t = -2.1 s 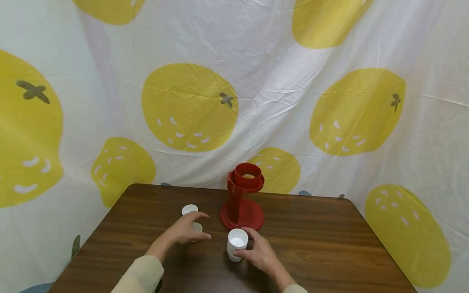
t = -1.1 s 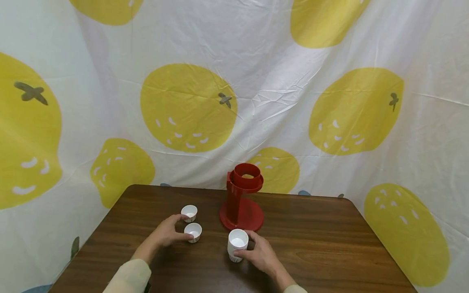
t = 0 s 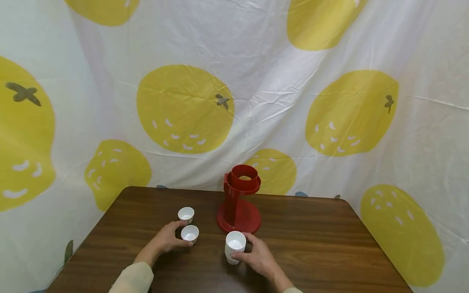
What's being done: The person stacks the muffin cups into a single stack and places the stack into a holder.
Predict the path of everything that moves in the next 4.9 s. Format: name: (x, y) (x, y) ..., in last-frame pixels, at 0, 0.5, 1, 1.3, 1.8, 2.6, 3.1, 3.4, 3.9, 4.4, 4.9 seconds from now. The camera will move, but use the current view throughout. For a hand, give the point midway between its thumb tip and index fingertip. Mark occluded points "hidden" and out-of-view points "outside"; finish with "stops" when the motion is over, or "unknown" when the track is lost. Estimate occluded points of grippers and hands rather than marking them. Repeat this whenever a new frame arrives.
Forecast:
white paper muffin cup: (190, 234) (190, 235) (191, 234) (192, 233) (194, 231) (206, 223) (214, 221) (217, 221) (221, 222) (228, 223) (233, 226)
left hand: (195, 229) (195, 230) (196, 228) (197, 227) (198, 225) (209, 219) (217, 216) (220, 217) (225, 217) (231, 218) (236, 222)

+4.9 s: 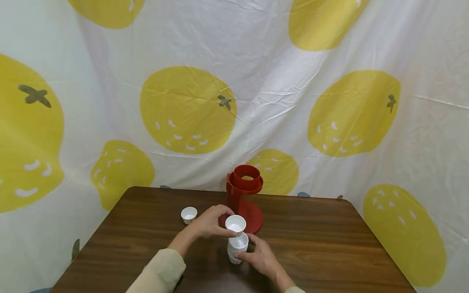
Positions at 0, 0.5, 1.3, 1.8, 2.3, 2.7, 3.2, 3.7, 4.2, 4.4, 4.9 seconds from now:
white paper muffin cup: (235, 225) (237, 230) (238, 237) (238, 238) (238, 239) hidden hidden hidden hidden hidden hidden
left hand: (238, 222) (240, 226) (241, 232) (240, 234) (239, 234) (235, 231) (231, 229) (223, 224) (217, 222) (215, 221) (210, 214)

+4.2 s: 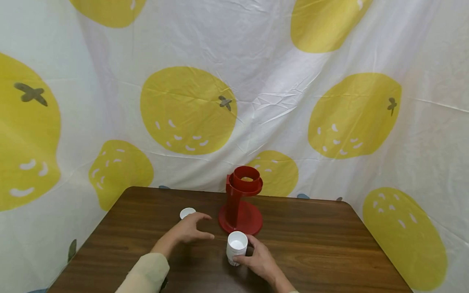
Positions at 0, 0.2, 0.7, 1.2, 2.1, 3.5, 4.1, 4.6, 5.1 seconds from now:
white paper muffin cup: (188, 214) (188, 214) (188, 214) (188, 214) (188, 214) (189, 215) (192, 213) (196, 211) (202, 211)
left hand: (216, 223) (214, 222) (209, 215) (201, 210) (194, 209) (194, 211) (196, 210) (201, 207) (206, 207)

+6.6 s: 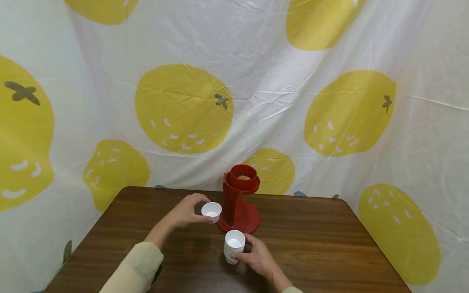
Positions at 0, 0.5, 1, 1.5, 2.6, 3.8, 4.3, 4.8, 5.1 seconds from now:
white paper muffin cup: (211, 212) (217, 213) (224, 216) (230, 220) (236, 231) (235, 238) hidden hidden hidden
left hand: (216, 209) (222, 210) (228, 212) (233, 216) (239, 226) (237, 234) (234, 237) stops

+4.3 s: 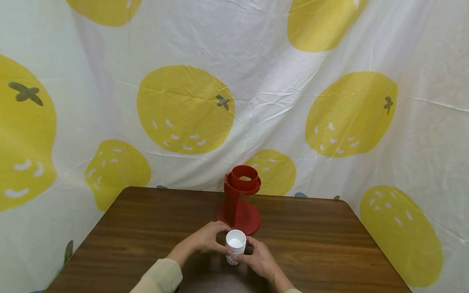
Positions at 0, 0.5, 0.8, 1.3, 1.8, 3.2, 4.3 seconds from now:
stack of white muffin cups: (235, 247) (235, 247) (235, 246) (235, 246) (236, 237) (241, 185) (248, 154)
left hand: (235, 237) (234, 239) (234, 239) (234, 238) (234, 230) (240, 182) (249, 152)
right hand: (237, 241) (238, 242) (238, 242) (239, 239) (240, 232) (245, 183) (252, 153)

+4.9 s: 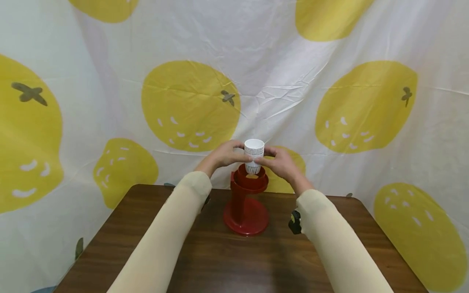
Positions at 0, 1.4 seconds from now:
left hand: (253, 155) (251, 167)
right hand: (258, 155) (256, 166)

